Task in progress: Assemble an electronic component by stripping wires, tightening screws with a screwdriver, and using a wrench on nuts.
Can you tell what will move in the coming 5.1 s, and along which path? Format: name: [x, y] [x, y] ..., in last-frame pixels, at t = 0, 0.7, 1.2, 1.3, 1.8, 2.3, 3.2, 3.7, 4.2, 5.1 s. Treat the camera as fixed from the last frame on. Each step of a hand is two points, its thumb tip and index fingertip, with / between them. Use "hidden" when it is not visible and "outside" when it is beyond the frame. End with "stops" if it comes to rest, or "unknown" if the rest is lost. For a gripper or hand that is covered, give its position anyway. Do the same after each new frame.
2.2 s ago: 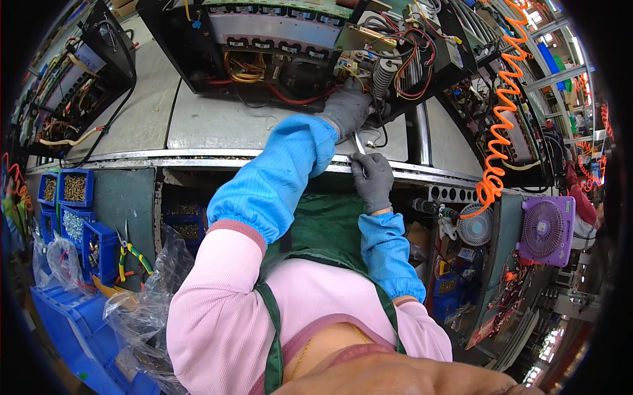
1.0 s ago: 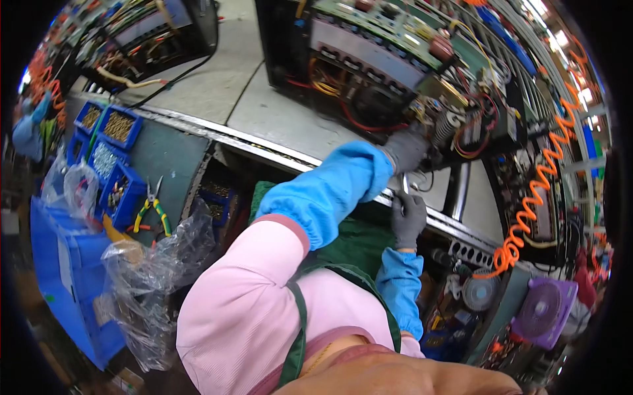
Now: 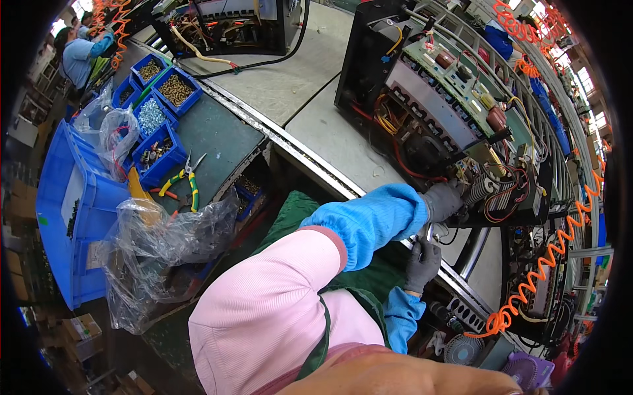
left hand: [447, 207]/[451, 202] [447, 206]/[457, 196] [446, 211]/[450, 202] [448, 210]/[450, 201] [445, 207]/[448, 201] [444, 210]/[448, 199] [446, 211]/[454, 203] [447, 211]/[451, 205] [446, 210]/[451, 203] [438, 216]/[439, 208]

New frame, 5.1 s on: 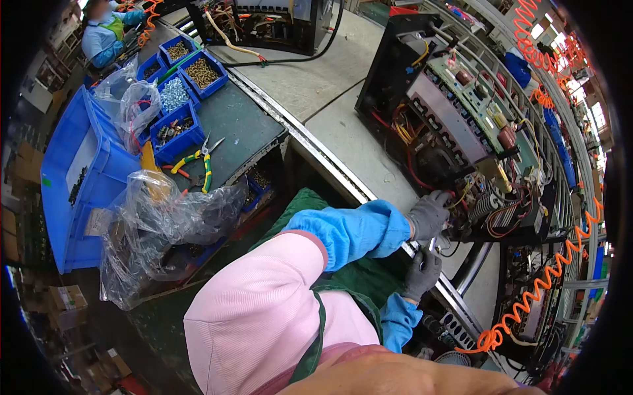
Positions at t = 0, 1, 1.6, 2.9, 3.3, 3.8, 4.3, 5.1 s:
silver combination wrench: [432, 245] [425, 250] [444, 242] [424, 249] [425, 247] [426, 247] [426, 247] [422, 253]
left hand: [440, 226]/[442, 218] [443, 212]/[446, 204] [443, 208]/[441, 200] [447, 215]/[450, 208] [446, 215]/[450, 209] [442, 215]/[450, 208] [442, 215]/[445, 205] [443, 215]/[452, 211]
right hand: [419, 252]/[423, 248] [419, 276]/[422, 267] [432, 273]/[434, 261] [404, 269]/[400, 269] stops

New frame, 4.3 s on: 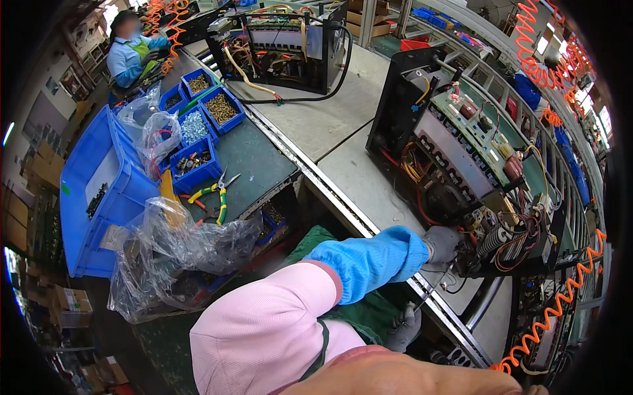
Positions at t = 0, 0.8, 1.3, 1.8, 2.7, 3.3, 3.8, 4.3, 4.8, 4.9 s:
silver combination wrench: [435, 286] [431, 292] [429, 283] [438, 288] [447, 274] [438, 293] [415, 282] [399, 264] [290, 184] [245, 156]
silver metal nut: hidden hidden hidden hidden hidden [432, 249] [333, 185] [272, 180] hidden hidden
left hand: [453, 254]/[456, 244] [454, 254]/[463, 249] [454, 249]/[456, 242] [449, 248]/[458, 246] [449, 244]/[457, 238] [431, 249]/[439, 241] [336, 187]/[340, 177] [276, 182]/[277, 168] [293, 167]/[298, 172] [253, 152]/[255, 148]
right hand: [411, 306]/[408, 306] [412, 308]/[409, 306] [409, 305]/[413, 299] [413, 313]/[417, 300] [425, 296]/[429, 281] [414, 319]/[419, 305] [400, 311]/[403, 298] [386, 295]/[393, 280] [394, 292]/[401, 278] [420, 295]/[424, 287]

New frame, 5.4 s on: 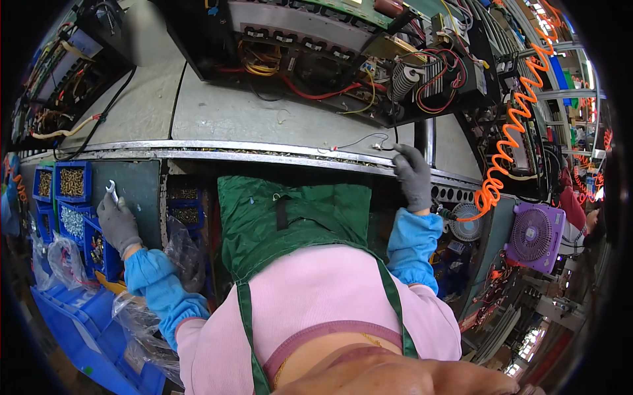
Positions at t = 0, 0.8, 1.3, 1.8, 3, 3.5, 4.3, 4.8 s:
silver combination wrench: [119, 204] [127, 221] stops
left hand: [118, 198]/[108, 193] [280, 141]/[269, 121] stops
right hand: [398, 158]/[394, 148] [423, 61]/[424, 58] [418, 61]/[419, 58] [416, 61]/[417, 58] [420, 59]/[421, 54] [466, 91]/[471, 82] [313, 132]/[309, 122] [311, 134]/[306, 125]

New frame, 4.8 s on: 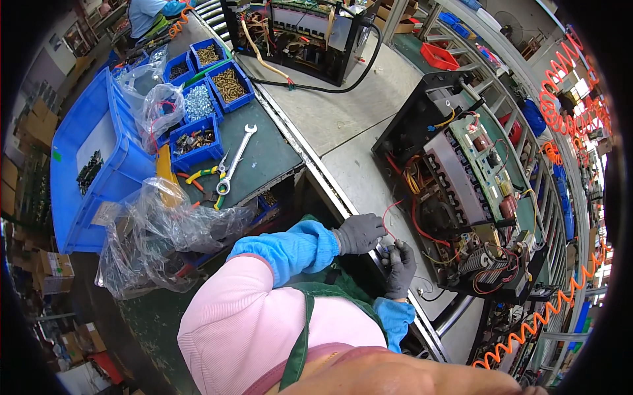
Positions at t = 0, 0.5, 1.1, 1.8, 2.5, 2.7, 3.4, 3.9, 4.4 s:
thin red wire with blue ring terminals: [385, 217] [385, 217] [386, 214] [322, 161] [153, 98] [165, 101] [123, 83] hidden hidden
small clear plastic bag of red wires: [161, 109] [161, 109] [161, 109] [161, 109] [164, 103] [164, 105] [143, 86] [152, 115] [156, 118]
left hand: [377, 241]/[384, 232] [377, 241]/[383, 232] [381, 241]/[395, 221] [328, 175]/[337, 170] [163, 102]/[159, 100] [178, 104]/[171, 104] [134, 86]/[133, 81] [168, 134]/[160, 126] [176, 128]/[169, 125]
right hand: [394, 250]/[396, 242] [394, 250]/[396, 242] [394, 250]/[398, 241] [375, 234]/[374, 230] [364, 241]/[364, 235] stops

